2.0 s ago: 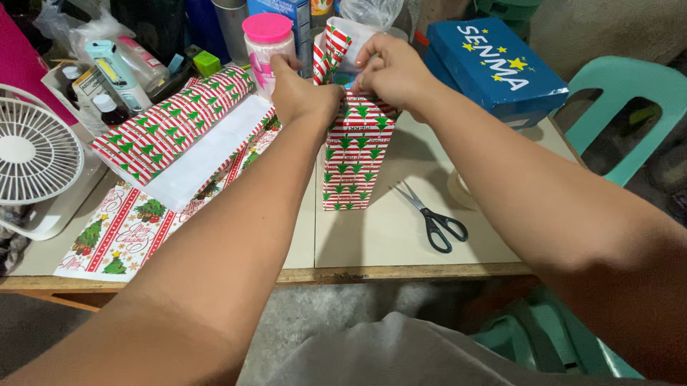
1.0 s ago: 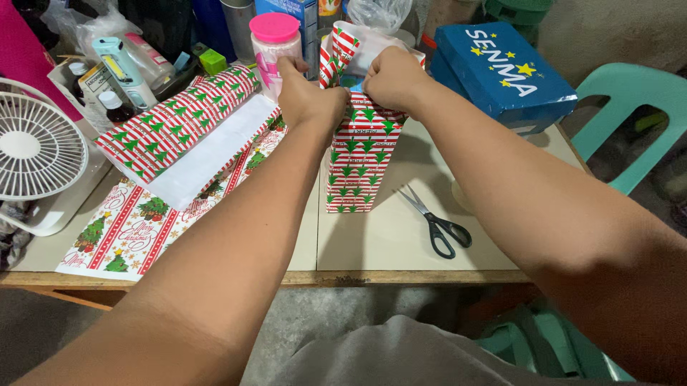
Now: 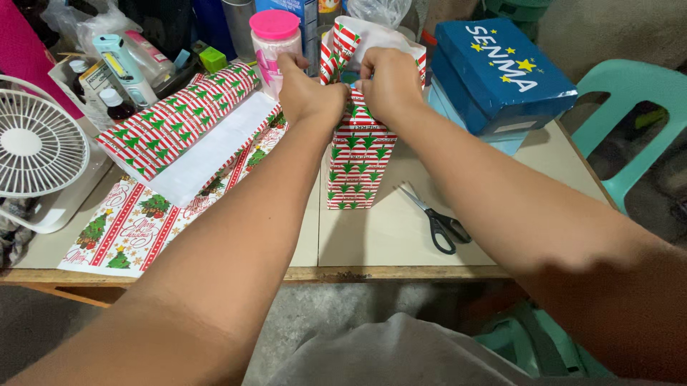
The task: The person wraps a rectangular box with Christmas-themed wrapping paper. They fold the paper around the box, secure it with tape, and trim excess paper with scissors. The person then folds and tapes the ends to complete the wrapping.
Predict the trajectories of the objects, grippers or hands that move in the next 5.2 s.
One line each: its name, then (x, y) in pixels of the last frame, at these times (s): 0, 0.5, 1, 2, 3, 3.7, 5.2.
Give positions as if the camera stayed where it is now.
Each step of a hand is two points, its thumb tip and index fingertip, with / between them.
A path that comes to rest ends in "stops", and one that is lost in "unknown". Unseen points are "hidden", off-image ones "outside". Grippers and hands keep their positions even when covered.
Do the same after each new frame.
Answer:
box wrapped in striped Christmas paper: (360, 139) (359, 144) (360, 139) (371, 152) stops
left hand: (344, 92)/(301, 65) (343, 90)/(301, 65) (356, 98)/(326, 62) (369, 96)/(337, 29) (349, 103)/(318, 68) (343, 108)/(313, 66) (341, 100)/(312, 74)
right hand: (359, 84)/(370, 78) (361, 106)/(358, 90) (420, 24)/(415, 18) (373, 73)/(366, 56) (373, 81)/(369, 56) (369, 99)/(359, 84) (360, 99)/(353, 89)

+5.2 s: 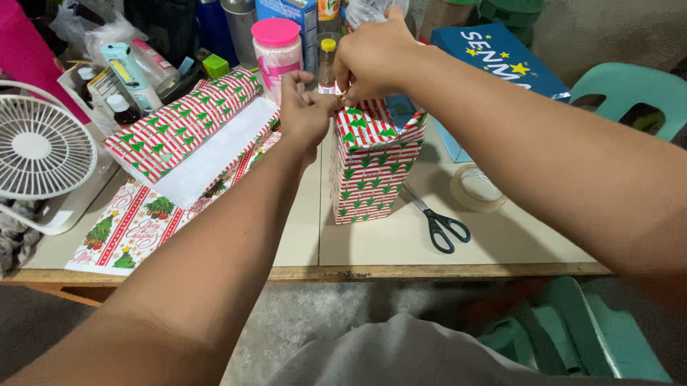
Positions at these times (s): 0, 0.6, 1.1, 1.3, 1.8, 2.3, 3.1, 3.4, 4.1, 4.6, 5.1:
box wrapped in striped Christmas paper: (372, 152) (371, 150) (372, 149) (368, 137) (368, 132) (361, 133) (358, 132) (361, 131) (367, 129) (373, 132) (371, 134)
left hand: (341, 102)/(312, 77) (340, 101)/(315, 73) (335, 102)/(308, 79) (315, 93)/(291, 72) (350, 121)/(329, 70) (350, 116)/(325, 79) (365, 105)/(335, 57) (364, 108)/(339, 61) (364, 120)/(304, 77) (370, 124)/(311, 69) (365, 113)/(314, 78)
right hand: (360, 100)/(353, 91) (361, 94)/(355, 87) (372, 64)/(376, 48) (365, 52)/(369, 32) (379, 116)/(372, 108) (372, 101)/(375, 87) (382, 90)/(383, 75) (380, 87)/(384, 74) (383, 122)/(395, 104) (381, 102)/(405, 89) (376, 105)/(398, 95)

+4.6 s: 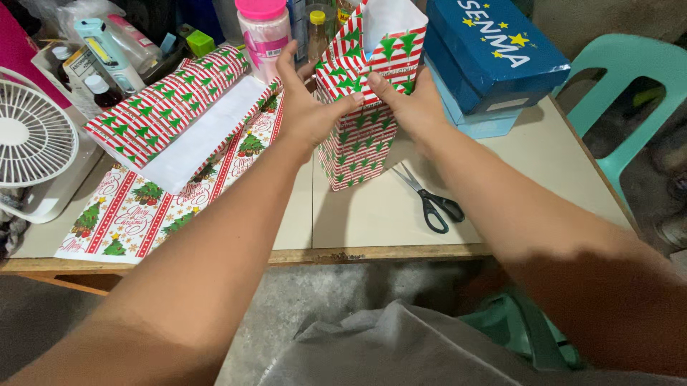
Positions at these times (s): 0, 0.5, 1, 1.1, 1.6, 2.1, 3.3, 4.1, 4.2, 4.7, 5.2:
box wrapped in striped Christmas paper: (363, 112) (361, 113) (367, 114) (367, 117) (364, 120) (366, 120) (358, 116) (354, 110) (351, 110) (355, 119) (349, 122)
left hand: (359, 102)/(296, 44) (354, 90)/(299, 53) (362, 86)/(307, 49) (364, 89)/(309, 52) (365, 73)/(312, 37) (375, 75)/(312, 40) (394, 108)/(374, 28) (397, 100)/(382, 28) (401, 101)/(378, 27) (333, 69)/(265, 8) (329, 51)/(283, 3)
right hand: (371, 78)/(397, 64) (366, 82)/(390, 71) (384, 61)/(388, 81) (385, 62)/(392, 81) (378, 64)/(389, 84) (391, 71)/(407, 78) (397, 72)/(416, 82) (401, 75)/(411, 83) (396, 63)/(409, 70) (378, 62)/(390, 58) (361, 55)/(369, 47)

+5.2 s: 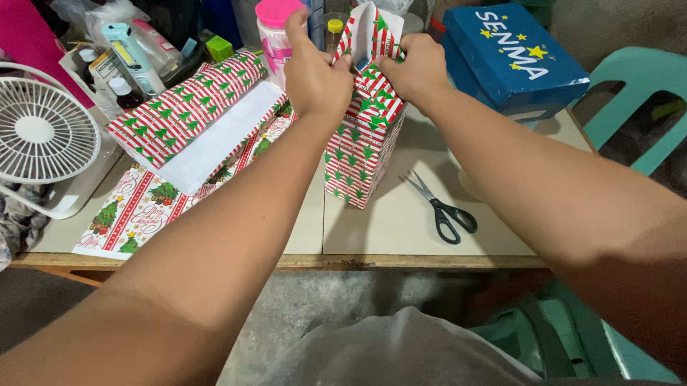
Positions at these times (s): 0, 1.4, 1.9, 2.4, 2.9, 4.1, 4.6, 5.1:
left hand: (345, 59)/(301, 11) (336, 83)/(320, 36) (358, 95)/(345, 43) (386, 111)/(346, 57) (388, 116)/(346, 58) (381, 122)/(352, 65) (382, 120)/(349, 63) (355, 66)/(328, 42)
right hand: (377, 62)/(386, 54) (369, 83)/(377, 66) (368, 82)/(379, 69) (381, 81)/(384, 62) (363, 62)/(383, 66) (402, 34)/(412, 24) (379, 80)/(395, 96) (378, 87)/(396, 87)

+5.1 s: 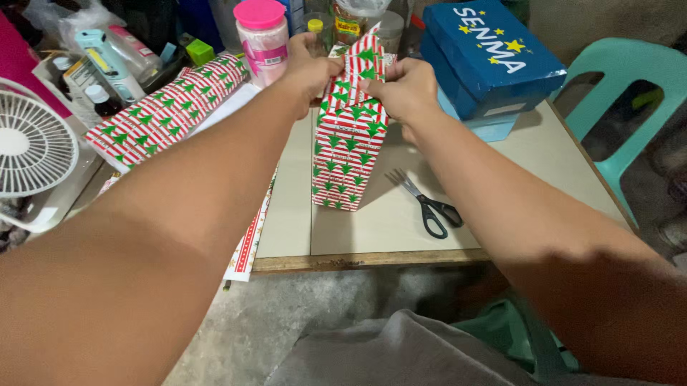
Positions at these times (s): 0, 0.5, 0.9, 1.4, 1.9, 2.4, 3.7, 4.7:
left hand: (340, 64)/(312, 41) (336, 71)/(306, 41) (349, 78)/(314, 49) (358, 84)/(320, 52) (357, 87)/(317, 48) (355, 84)/(318, 48) (357, 85)/(320, 51) (361, 85)/(314, 43)
right hand: (364, 84)/(382, 84) (358, 77)/(379, 77) (364, 77)/(374, 77) (371, 82)/(374, 75) (376, 67)/(378, 57) (367, 44)/(362, 39) (352, 59)/(354, 46) (341, 69)/(341, 58)

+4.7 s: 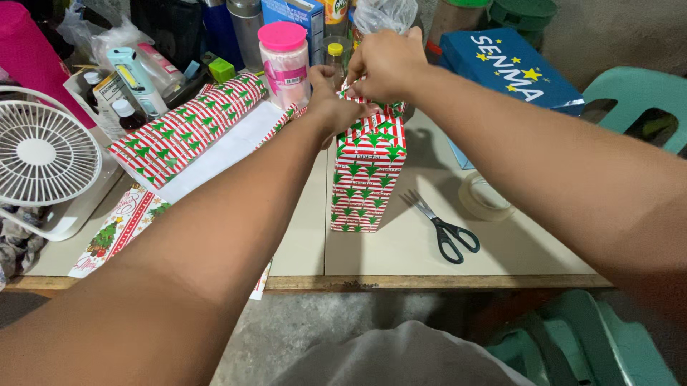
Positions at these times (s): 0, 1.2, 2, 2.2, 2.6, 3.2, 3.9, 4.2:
left hand: (375, 111)/(332, 71) (368, 97)/(349, 56) (368, 99)/(346, 55) (371, 114)/(340, 68) (376, 114)/(339, 68) (374, 124)/(343, 71) (374, 124)/(345, 75) (373, 122)/(343, 68)
right hand: (358, 96)/(358, 87) (377, 80)/(388, 68) (379, 106)/(375, 96) (383, 104)/(384, 98) (385, 108)/(378, 99) (381, 112)/(377, 97) (377, 99)/(371, 89) (368, 105)/(368, 96)

